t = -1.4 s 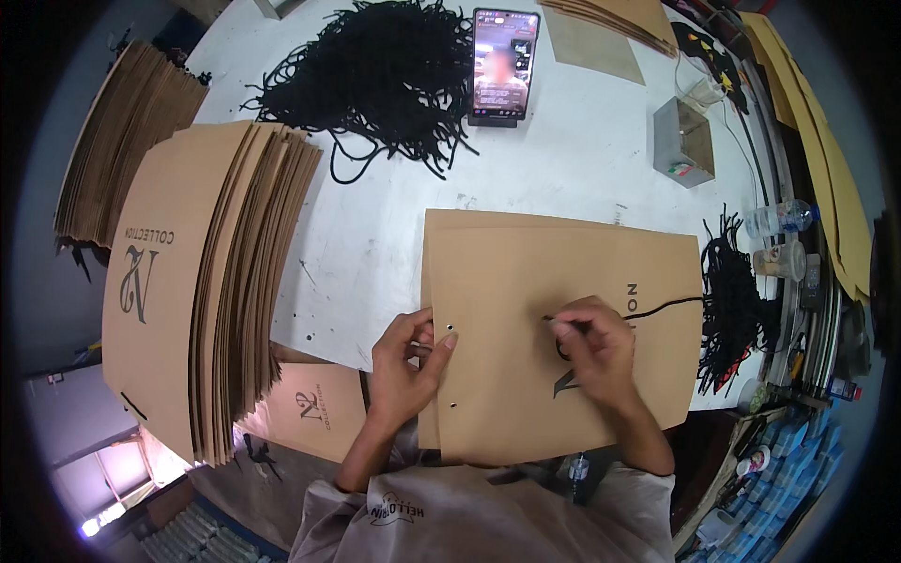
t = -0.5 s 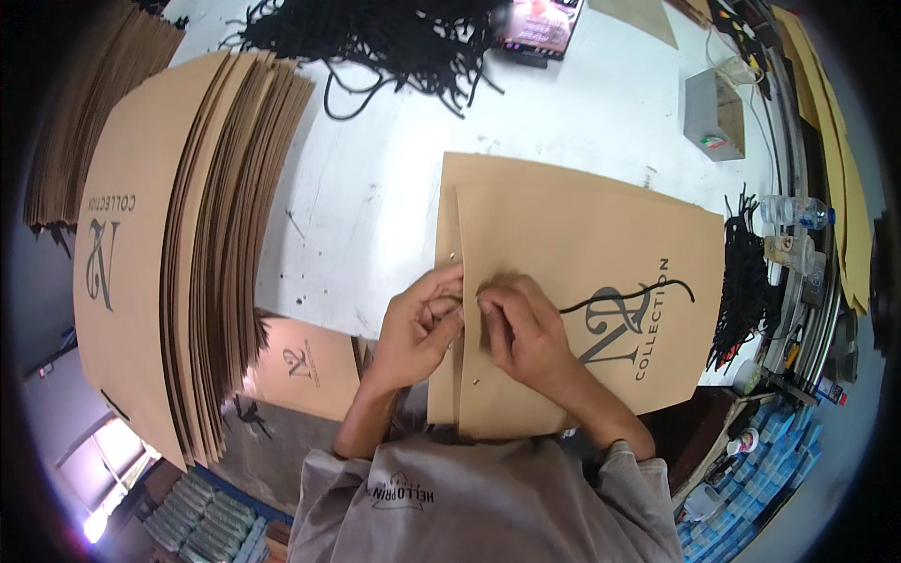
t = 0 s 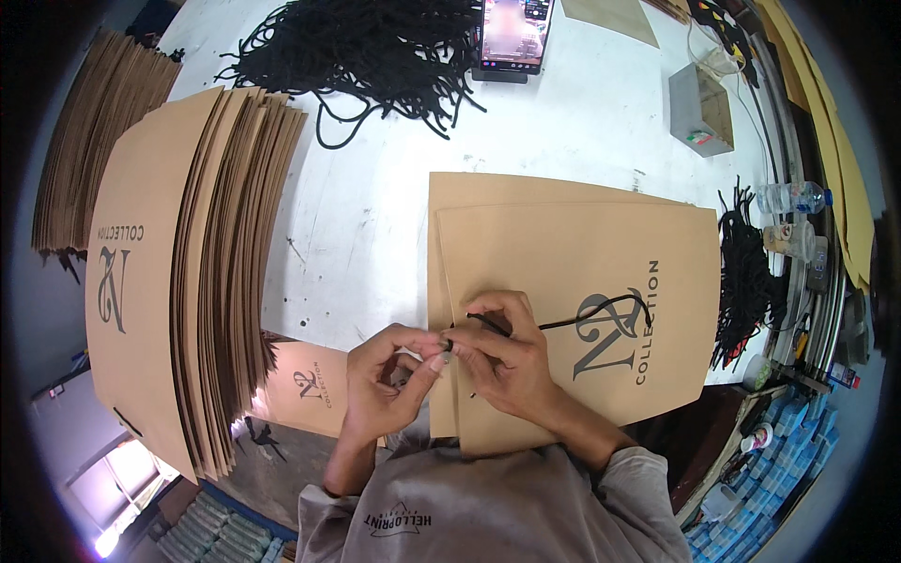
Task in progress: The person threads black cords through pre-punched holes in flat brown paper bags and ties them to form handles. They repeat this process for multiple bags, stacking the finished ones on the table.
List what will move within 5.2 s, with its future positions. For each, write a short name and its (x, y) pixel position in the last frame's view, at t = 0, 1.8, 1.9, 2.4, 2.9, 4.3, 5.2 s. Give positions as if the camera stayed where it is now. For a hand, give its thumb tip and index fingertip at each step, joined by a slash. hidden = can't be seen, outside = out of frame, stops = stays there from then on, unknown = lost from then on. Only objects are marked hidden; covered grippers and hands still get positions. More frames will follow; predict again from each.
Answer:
brown paper bag with logo: (577, 321) (577, 321) (577, 321) (577, 321) (584, 316) (597, 294) (599, 294)
black cord: (556, 324) (528, 303) (507, 298) (496, 297) (495, 287) (531, 273) (485, 274)
left hand: (434, 356)/(433, 325) (430, 371)/(435, 373) (449, 373)/(450, 372) (394, 327)/(371, 304) (476, 364)/(459, 354) (474, 359)/(481, 316) (458, 355)/(455, 348)
right hand: (463, 340)/(452, 328) (466, 332)/(455, 313) (457, 358)/(442, 341) (597, 319)/(599, 291) (607, 312)/(611, 306) (501, 355)/(506, 347) (476, 339)/(477, 331)

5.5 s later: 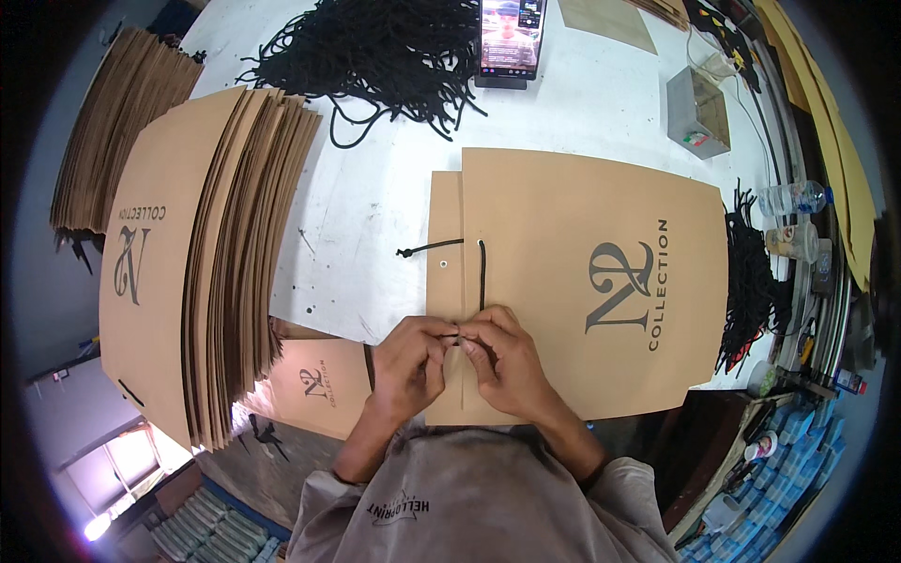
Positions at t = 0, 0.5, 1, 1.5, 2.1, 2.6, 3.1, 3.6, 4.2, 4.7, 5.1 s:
brown paper bag with logo: (594, 284) (594, 284) (594, 284) (561, 304) (613, 359) (562, 309) (562, 306) (577, 324) (578, 326) (574, 325) (566, 327)
black cord: (483, 267) (483, 276) (456, 284) (421, 342) (342, 344) (396, 257) (397, 258) (440, 389) (443, 387) (438, 389) (434, 389)
black cord: hidden hidden hidden hidden hidden hidden (740, 251) (603, 317) (598, 318) (587, 318) (565, 328)
left hand: (445, 336)/(443, 343) (463, 336)/(467, 328) (386, 328)/(388, 316) (375, 237)/(374, 225) (337, 462)/(332, 400) (380, 283)/(375, 272) (426, 288)/(411, 273) (455, 323)/(455, 287) (458, 321)/(462, 293) (439, 318)/(437, 294) (426, 318)/(457, 295)
right hand: (467, 341)/(464, 331) (480, 335)/(476, 333) (480, 348)/(488, 300) (674, 278)/(710, 264) (761, 393)/(755, 341) (735, 248)/(739, 245) (742, 250)/(741, 246) (491, 319)/(490, 311) (490, 309)/(484, 303) (481, 313)/(480, 308) (469, 339)/(458, 325)

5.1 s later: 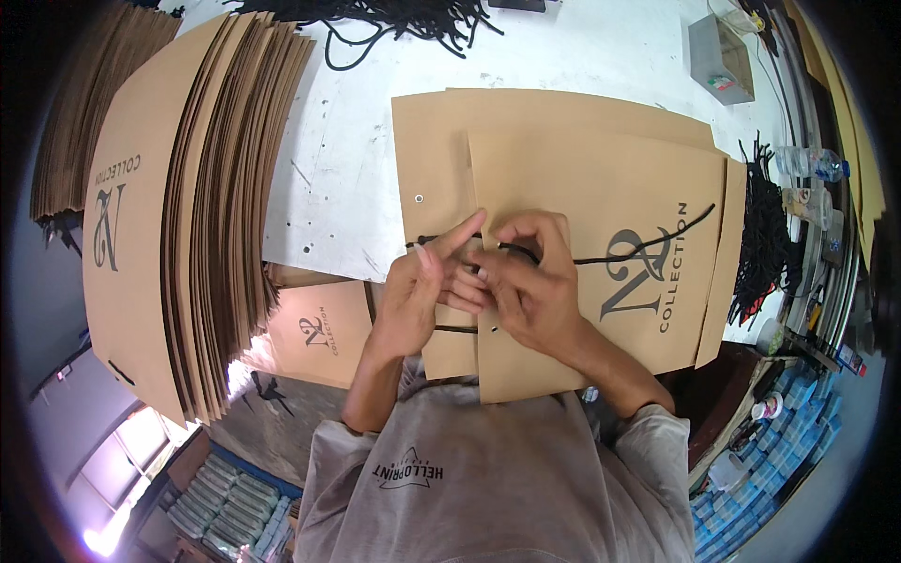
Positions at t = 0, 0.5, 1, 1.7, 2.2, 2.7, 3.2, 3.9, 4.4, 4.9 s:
brown paper bag with logo: (602, 265) (602, 265) (602, 265) (602, 265) (613, 244) (611, 240) (616, 240) (616, 240) (616, 240) (533, 256)
black cord: (455, 328) (455, 328) (455, 328) (455, 328) (462, 201) (463, 199) (467, 185) (467, 185) (467, 185) (346, 219)
black cord: (598, 260) (548, 182) (537, 179) (537, 182) (571, 191) (564, 200) (521, 237) (517, 227) (513, 222) (389, 235)
left hand: (444, 247)/(476, 223) (444, 255)/(443, 244) (457, 248)/(463, 236) (460, 287)/(443, 285) (475, 284)/(480, 260) (477, 307)/(480, 265) (444, 326)/(444, 306) (477, 304)/(480, 291) (417, 356)/(420, 346) (392, 256)/(391, 254)
right hand: (490, 272)/(479, 256) (473, 254)/(465, 241) (481, 242)/(470, 237) (550, 290)/(566, 284) (531, 316)/(535, 308) (512, 313)/(524, 305) (480, 330)/(479, 319) (496, 297)/(491, 289) (487, 306)/(486, 285) (586, 295)/(624, 232)

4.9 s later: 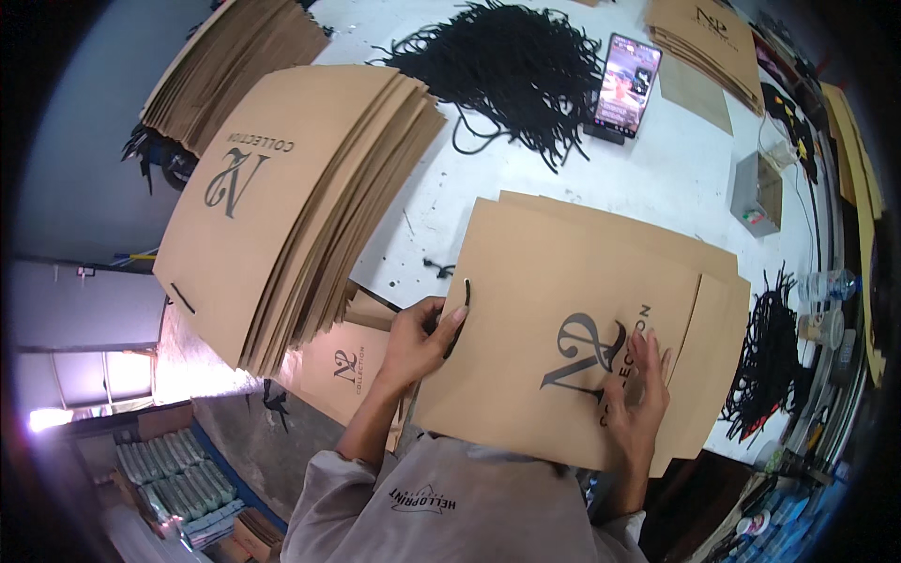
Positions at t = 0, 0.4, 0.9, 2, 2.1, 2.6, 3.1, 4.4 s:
brown paper bag with logo: (570, 345) (334, 241) (235, 214) (250, 209) stops
brown paper bag with logo: (619, 232) (619, 232) (619, 232) (609, 336) (611, 337) (615, 345) (616, 345) (624, 335)
black cord: (467, 293) (170, 452) (178, 323) stops
black cord: hidden hidden hidden (691, 314) (679, 351) (633, 338) stops
left hand: (462, 311)/(460, 311) (134, 418)/(137, 403) (181, 329)/(179, 325) (492, 280)/(477, 261) (498, 288)/(485, 265) (511, 315)/(519, 282) (509, 320)/(522, 288) (519, 313)/(534, 281)
right hand: (605, 380)/(646, 335) (706, 390)/(729, 360) (709, 358)/(721, 344) (640, 350)/(648, 329) (609, 362)/(614, 344) (545, 315)/(540, 305) (533, 314)/(531, 309) (547, 311)/(546, 304)

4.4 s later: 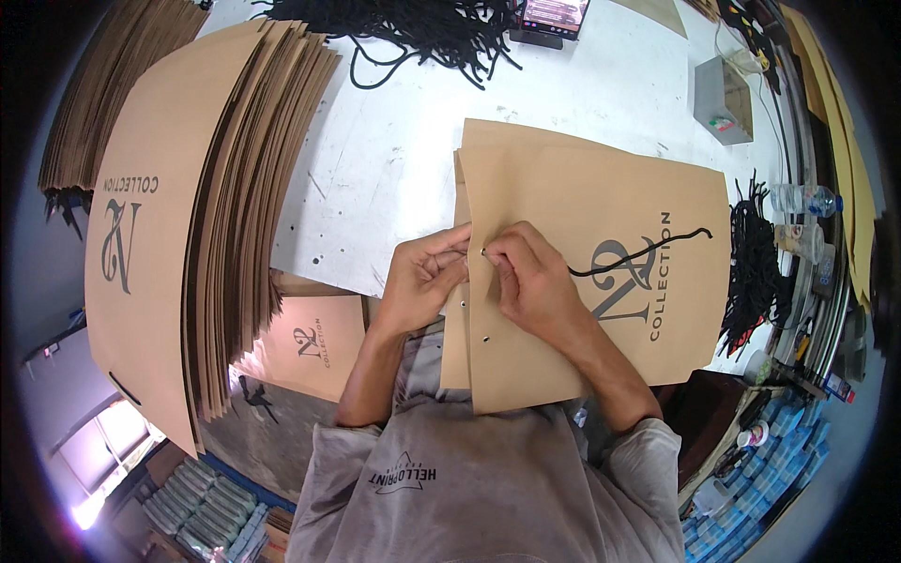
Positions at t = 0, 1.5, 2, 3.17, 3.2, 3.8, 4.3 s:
black cord: (605, 269) (560, 226) (543, 208) (534, 227) (535, 222) (534, 224) (525, 235)
left hand: (467, 262)/(477, 221) (465, 261)/(470, 239) (420, 305)/(432, 297) (477, 324)/(483, 280) (476, 320)/(483, 278) (477, 315)/(491, 285) (447, 333)/(491, 299)
right hand: (499, 255)/(497, 249) (485, 252)/(478, 250) (463, 262)/(459, 244) (508, 320)/(508, 321) (508, 317)/(509, 319) (500, 321)/(505, 312) (494, 336)/(482, 324)

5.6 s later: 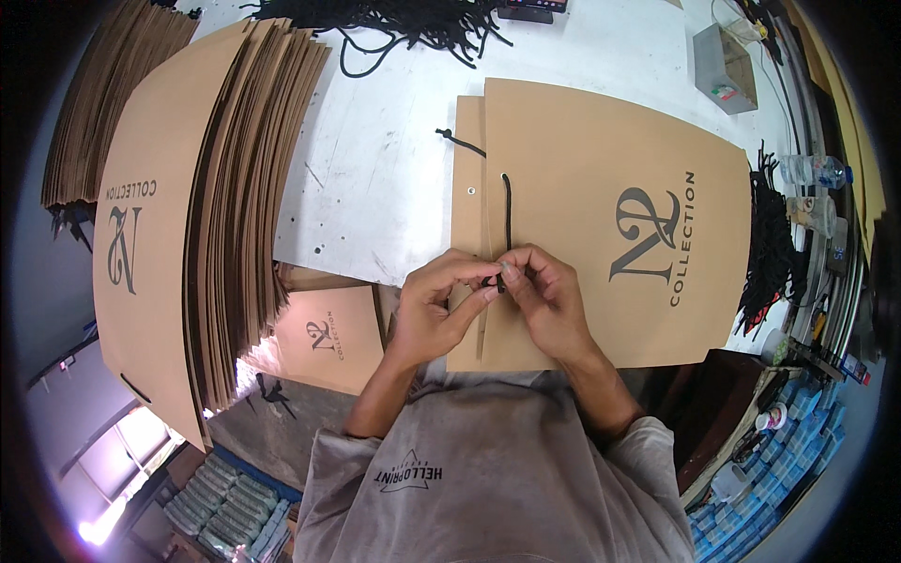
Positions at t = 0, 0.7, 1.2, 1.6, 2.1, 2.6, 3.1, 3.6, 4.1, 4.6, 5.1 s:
brown paper bag with logo: (612, 231) (612, 231) (620, 233) (608, 246) (638, 264) (631, 366) (619, 377) (572, 244) (573, 246) (596, 258) (599, 260)
black cord: (508, 211) (510, 198) (508, 231) (501, 242) (374, 197) (396, 186) (377, 183) (364, 193) (374, 190) (429, 212) (420, 208)
black cord: hidden hidden hidden hidden hidden hidden hidden hidden (752, 156) (639, 221) (612, 231)
left hand: (492, 291)/(495, 270) (428, 312)/(435, 307) (411, 263)/(403, 241) (422, 255)/(415, 239) (381, 227)/(369, 222) (349, 176)/(341, 169) (343, 180)/(338, 176) (341, 197)/(336, 193) (392, 232)/(385, 218) (476, 256)/(461, 217) (471, 249)/(475, 224)
right hand: (505, 267)/(496, 271) (490, 287)/(485, 261) (747, 114)/(771, 131) (643, 181)/(664, 127) (836, 343)/(857, 342) (731, 484)/(753, 479) (716, 492)/(733, 493) (703, 258)/(712, 246) (746, 153)/(745, 148) (529, 242)/(531, 234) (498, 245)/(498, 237)

